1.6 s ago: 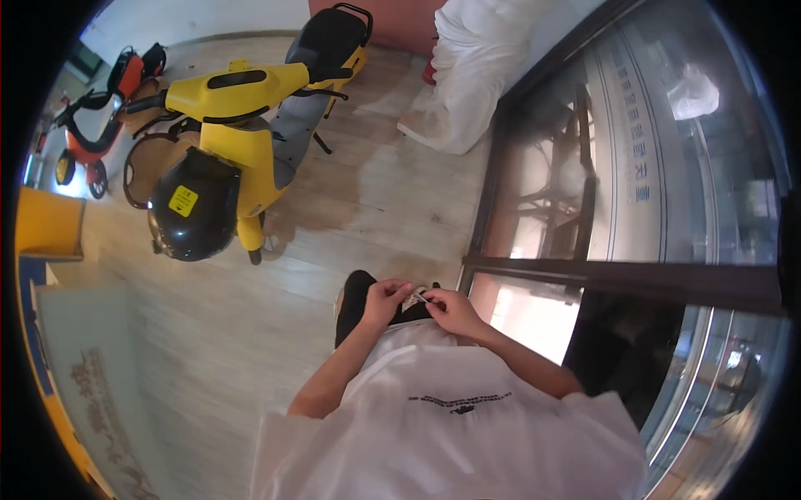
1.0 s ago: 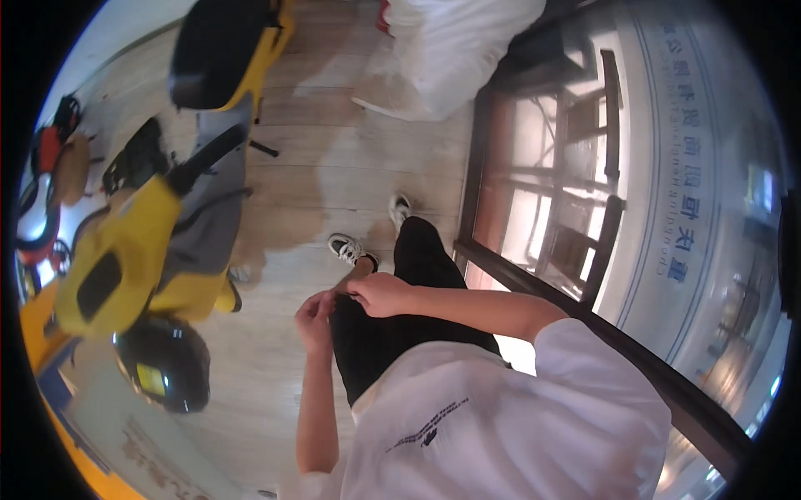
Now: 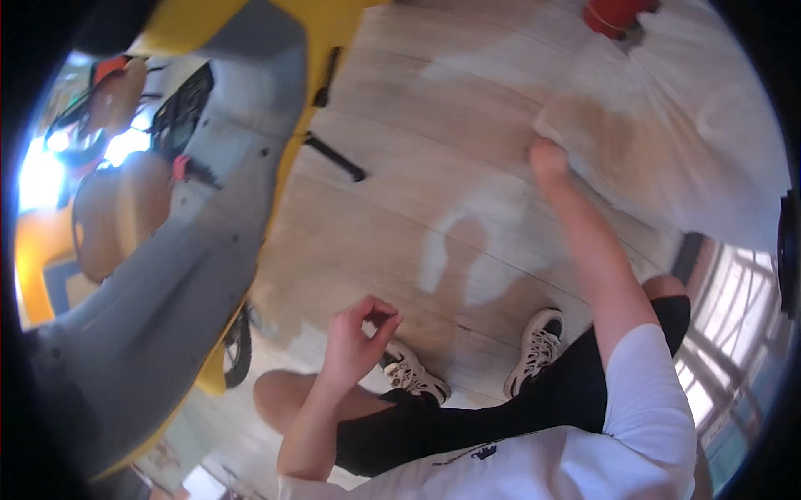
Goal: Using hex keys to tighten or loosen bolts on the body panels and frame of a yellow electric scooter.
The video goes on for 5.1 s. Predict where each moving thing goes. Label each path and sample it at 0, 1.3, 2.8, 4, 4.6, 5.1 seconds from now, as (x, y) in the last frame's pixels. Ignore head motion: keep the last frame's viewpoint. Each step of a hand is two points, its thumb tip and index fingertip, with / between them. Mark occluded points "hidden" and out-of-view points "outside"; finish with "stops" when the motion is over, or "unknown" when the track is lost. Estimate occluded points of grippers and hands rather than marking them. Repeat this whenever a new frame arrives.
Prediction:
black L-shaped hex key: hidden (318, 223) (289, 218) (274, 215) (305, 222) (314, 227)
small black bolt: hidden (411, 137) (423, 124) (427, 108) (442, 123) (420, 159)
left hand: (397, 317)/(390, 315) (296, 220)/(317, 214) (271, 222)/(285, 216) (266, 220)/(283, 212) (282, 229)/(301, 220) (301, 226)/(320, 216)
right hand: (540, 153)/(542, 151) (313, 232)/(308, 222) (290, 215)/(275, 210) (278, 214)/(264, 212) (308, 225)/(295, 211) (321, 230)/(308, 223)

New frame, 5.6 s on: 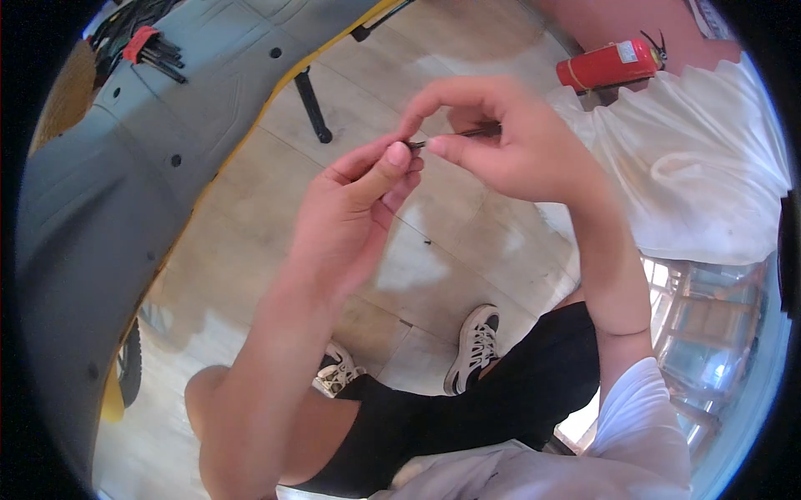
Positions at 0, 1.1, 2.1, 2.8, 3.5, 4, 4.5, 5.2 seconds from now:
black L-shaped hex key: (461, 135) (203, 140) hidden hidden hidden (172, 175) (169, 161) (171, 167)
small black bolt: (413, 145) (197, 147) hidden hidden hidden hidden hidden hidden
left hand: (386, 143)/(404, 134) (167, 166)/(200, 163) (206, 168)/(211, 162) (188, 155)/(201, 147) (181, 153)/(182, 156) (183, 158)/(182, 162) (186, 155)/(181, 160) (183, 153)/(176, 160)
right hand: (445, 148)/(423, 136) (215, 131)/(205, 136) (198, 170)/(168, 143) (174, 161)/(152, 148) (165, 160)/(162, 138) (172, 157)/(181, 150) (173, 149)/(166, 135) (179, 159)/(171, 150)

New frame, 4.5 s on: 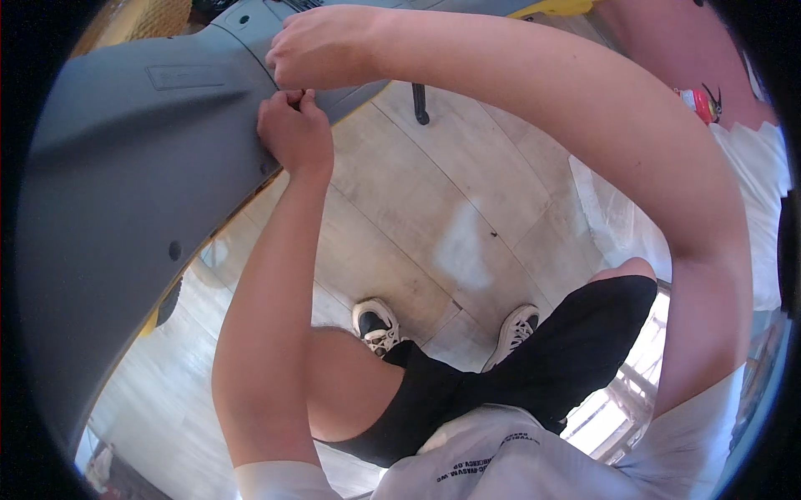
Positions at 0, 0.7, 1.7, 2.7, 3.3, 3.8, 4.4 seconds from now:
black L-shaped hex key: (295, 96) (296, 102) hidden hidden (299, 97) (296, 106) (292, 113)
right hand: (310, 85)/(305, 71) (314, 96)/(304, 86) (309, 88)/(308, 83) (266, 95)/(288, 91) (308, 71)/(304, 63) (313, 91)/(319, 84) (300, 84)/(284, 81)

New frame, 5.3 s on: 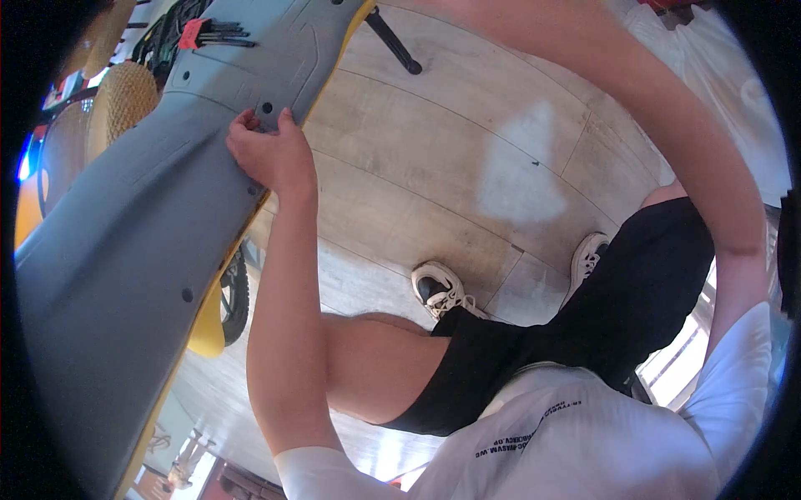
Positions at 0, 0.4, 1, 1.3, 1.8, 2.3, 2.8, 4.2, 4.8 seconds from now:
black L-shaped hex key: (481, 78) (579, 83) (627, 79) (631, 74) (636, 62) (635, 62) outside outside outside
small black bolt: (536, 162) (536, 162) (559, 83) (607, 83) (618, 72) (615, 72) (436, 23) hidden hidden
left hand: (290, 107)/(260, 110) (513, 165)/(510, 143) (551, 91)/(554, 85) (599, 84)/(605, 77) (612, 74)/(624, 70) (606, 71)/(612, 65) (439, 36)/(450, 24) (321, 11)/outside (319, 9)/(307, 10)
right hand: outside (595, 78)/(597, 76) (640, 65)/(638, 64) (651, 64)/(647, 58) (654, 58)/(650, 50) (654, 52)/(649, 44) outside outside outside

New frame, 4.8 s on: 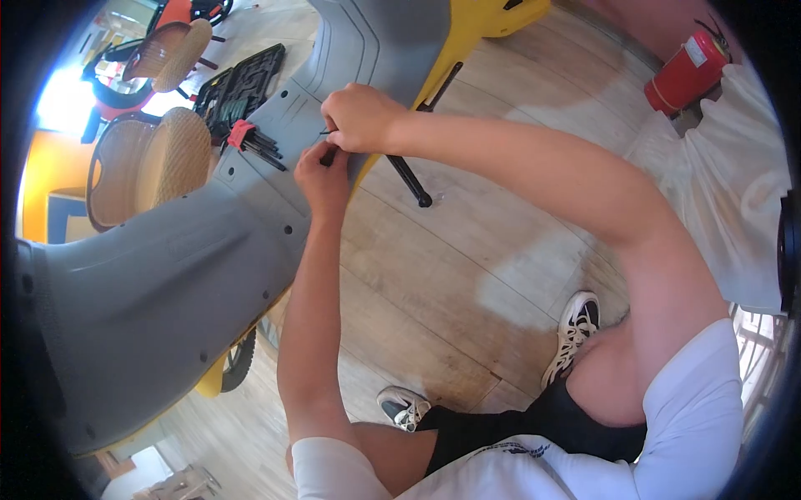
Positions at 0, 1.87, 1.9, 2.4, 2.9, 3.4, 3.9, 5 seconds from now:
black L-shaped hex key: (328, 132) hidden hidden hidden (334, 138) hidden hidden (559, 65)
hex key set in red holder: (250, 139) (250, 139) (250, 139) (250, 139) (250, 139) (250, 139) (250, 139) (429, 150)
left hand: (344, 146)/(335, 143) (351, 142)/(341, 145) (350, 143)/(341, 146) (346, 148)/(338, 146) (340, 144)/(336, 142) (341, 144)/(333, 145) (290, 142)/(282, 144) (457, 177)/(427, 150)
right hand: (338, 136)/(341, 128) (339, 136)/(344, 134) (339, 137)/(344, 134) (330, 132)/(328, 123) (354, 144)/(338, 138) (340, 145)/(352, 134) (355, 136)/(361, 131) (573, 50)/(575, 80)

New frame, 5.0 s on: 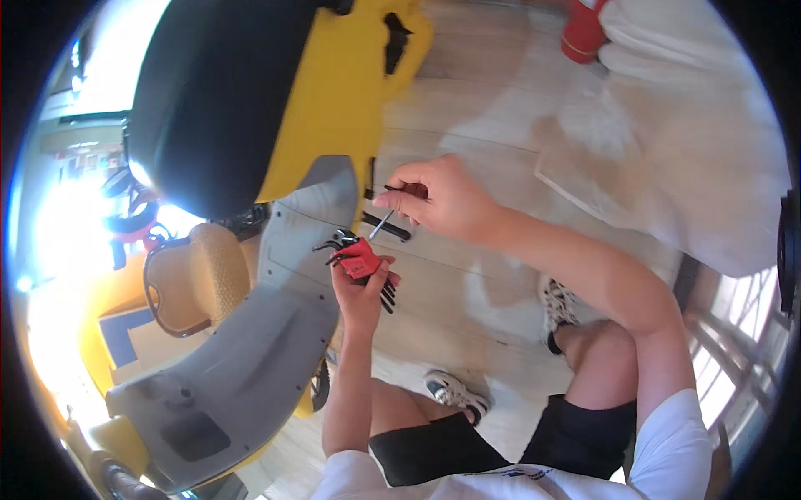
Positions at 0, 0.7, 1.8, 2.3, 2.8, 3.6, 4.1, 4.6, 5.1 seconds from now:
hex key set in red holder: (359, 261) (572, 491) hidden hidden hidden outside outside (150, 476) (118, 424)
left hand: (382, 263)/(362, 253) (604, 474)/(550, 461) unknown

